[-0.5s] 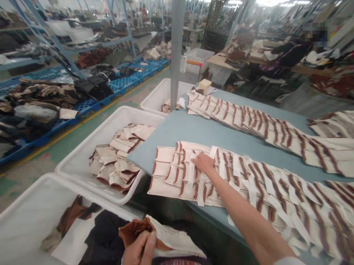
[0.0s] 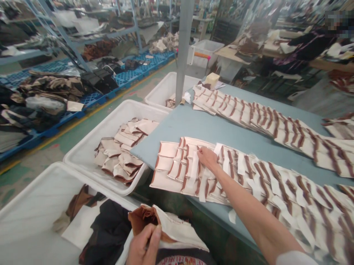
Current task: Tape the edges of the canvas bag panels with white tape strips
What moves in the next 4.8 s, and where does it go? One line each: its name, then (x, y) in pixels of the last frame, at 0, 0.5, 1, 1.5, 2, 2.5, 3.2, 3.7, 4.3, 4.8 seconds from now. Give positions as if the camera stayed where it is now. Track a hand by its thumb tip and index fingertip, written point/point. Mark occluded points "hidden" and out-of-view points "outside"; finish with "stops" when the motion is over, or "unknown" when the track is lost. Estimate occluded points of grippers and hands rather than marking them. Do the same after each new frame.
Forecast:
cream canvas bag panel with brown lining: hidden (165, 237) (183, 242) outside outside outside outside outside outside outside
white tape strip: (195, 164) (193, 163) (220, 241) outside outside outside outside outside outside outside
right hand: (197, 153)/(200, 151) (194, 146)/(194, 148) (204, 232)/(213, 224) outside outside outside outside outside outside outside

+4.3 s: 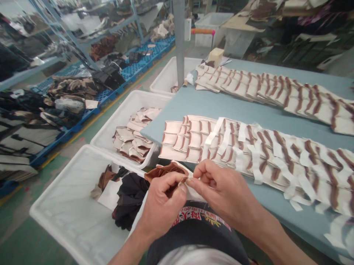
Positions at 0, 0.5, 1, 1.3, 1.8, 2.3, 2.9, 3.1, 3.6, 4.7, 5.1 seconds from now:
cream canvas bag panel with brown lining: (181, 180) (186, 191) (172, 181) (175, 191) (164, 184) (163, 187) (161, 175) (163, 178) (165, 205) (165, 201) (169, 212)
white tape strip: (192, 191) (195, 201) (188, 206) (184, 204) (174, 212) (173, 205) (165, 227) (162, 243) (128, 209) (127, 197) hidden
left hand: (184, 184)/(191, 191) (179, 184)/(181, 194) (168, 187)/(175, 196) (162, 183)/(171, 188) (162, 184)/(173, 183) (158, 175)/(168, 175) (169, 196)/(157, 201) (172, 216)/(145, 216) (129, 183)/(125, 184) (173, 170)/(168, 176) (162, 176)/(156, 181)
right hand: (189, 178)/(197, 183) (182, 174)/(193, 182) (182, 179)/(176, 177) (175, 174)/(177, 178) (174, 181)/(180, 185) (175, 179)/(180, 183) (166, 191)/(172, 203) (162, 208)/(178, 206) (176, 188)/(180, 193) (173, 169)/(181, 175) (180, 175)/(184, 183)

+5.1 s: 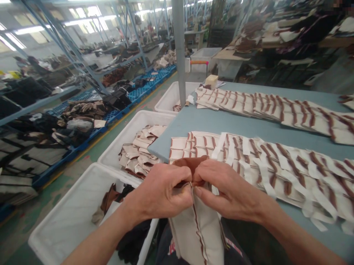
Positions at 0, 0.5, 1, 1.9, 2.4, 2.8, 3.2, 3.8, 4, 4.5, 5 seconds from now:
cream canvas bag panel with brown lining: (194, 221) (201, 228) (214, 222) (215, 207) (209, 206) (198, 206) (204, 215) (188, 222) (190, 225) (208, 236) (230, 239)
left hand: (183, 188)/(179, 192) (195, 194)/(191, 204) (205, 186)/(203, 196) (206, 184)/(208, 193) (212, 189)/(196, 194) (177, 182)/(166, 196) (184, 193)/(185, 184) (195, 200)/(179, 200) (192, 196)/(182, 203) (193, 197)/(193, 205) (209, 209)/(207, 207)
right hand: (199, 186)/(203, 194) (205, 190)/(215, 205) (218, 189)/(228, 197) (214, 184)/(221, 194) (212, 182)/(215, 192) (215, 186)/(216, 185) (193, 191)/(199, 193) (188, 194)/(198, 198) (191, 197)/(199, 202) (203, 197)/(209, 205) (219, 209)/(222, 210)

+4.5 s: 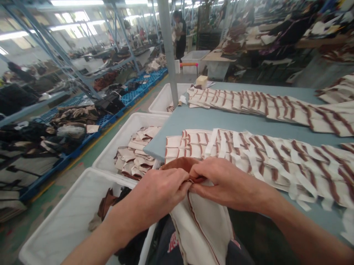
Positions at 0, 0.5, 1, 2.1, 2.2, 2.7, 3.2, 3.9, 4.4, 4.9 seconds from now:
cream canvas bag panel with brown lining: (199, 215) (217, 213) (222, 207) (224, 181) (219, 184) (205, 180) (194, 197) (195, 204) (201, 205) (204, 202)
left hand: (185, 182)/(186, 191) (198, 189)/(198, 190) (199, 187)/(205, 184) (214, 172)/(189, 186) (207, 175)/(185, 189) (193, 175)/(189, 173) (195, 185)/(192, 192) (192, 185)/(192, 199) (202, 189)/(197, 200) (203, 186)/(201, 195)
right hand: (195, 183)/(200, 189) (208, 190)/(210, 190) (218, 181)/(216, 185) (234, 155)/(230, 164) (228, 161)/(227, 166) (205, 168)/(212, 173) (195, 179)/(204, 182) (196, 195)/(204, 189) (203, 192)/(211, 191) (204, 187)/(214, 187)

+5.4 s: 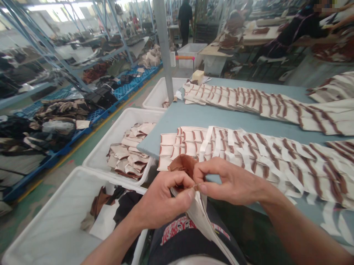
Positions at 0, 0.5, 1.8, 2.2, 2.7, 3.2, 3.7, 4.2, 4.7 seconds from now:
cream canvas bag panel with brown lining: (197, 208) (197, 205) (206, 205) (203, 193) (200, 184) (199, 182) (200, 181) (202, 186) (201, 185)
left hand: (193, 190)/(193, 201) (194, 188)/(191, 195) (200, 185)/(193, 199) (197, 179)/(197, 192) (197, 175)/(198, 189) (194, 171)/(197, 183) (198, 170)/(198, 183) (197, 176)/(200, 183) (196, 177)/(201, 181)
right hand: (197, 187)/(206, 192) (196, 183)/(204, 187) (200, 184)/(207, 190) (205, 179)/(203, 178) (206, 181)/(206, 183) (205, 179)/(203, 179) (206, 175)/(207, 182) stops

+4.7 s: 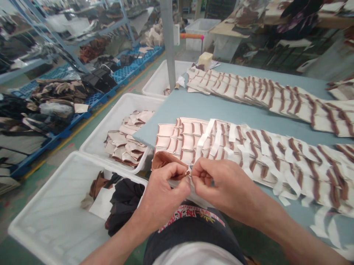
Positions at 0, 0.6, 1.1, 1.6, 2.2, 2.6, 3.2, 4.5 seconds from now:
cream canvas bag panel with brown lining: (190, 188) (187, 184) (185, 181) (188, 187) (191, 186) (196, 191) (198, 195) (192, 195)
left hand: (185, 179)/(190, 184) (189, 176)/(185, 184) (185, 175)/(184, 183) (189, 175)/(190, 184) (190, 177)/(195, 183) (188, 177)/(190, 181) (194, 179)/(190, 187) (189, 181)/(192, 188)
right hand: (198, 178)/(198, 184) (198, 178)/(196, 185) (197, 176)/(193, 185) (195, 176)/(195, 182) (197, 173)/(198, 179) (195, 170)/(194, 173) (197, 176)/(203, 180) (199, 177)/(187, 167)

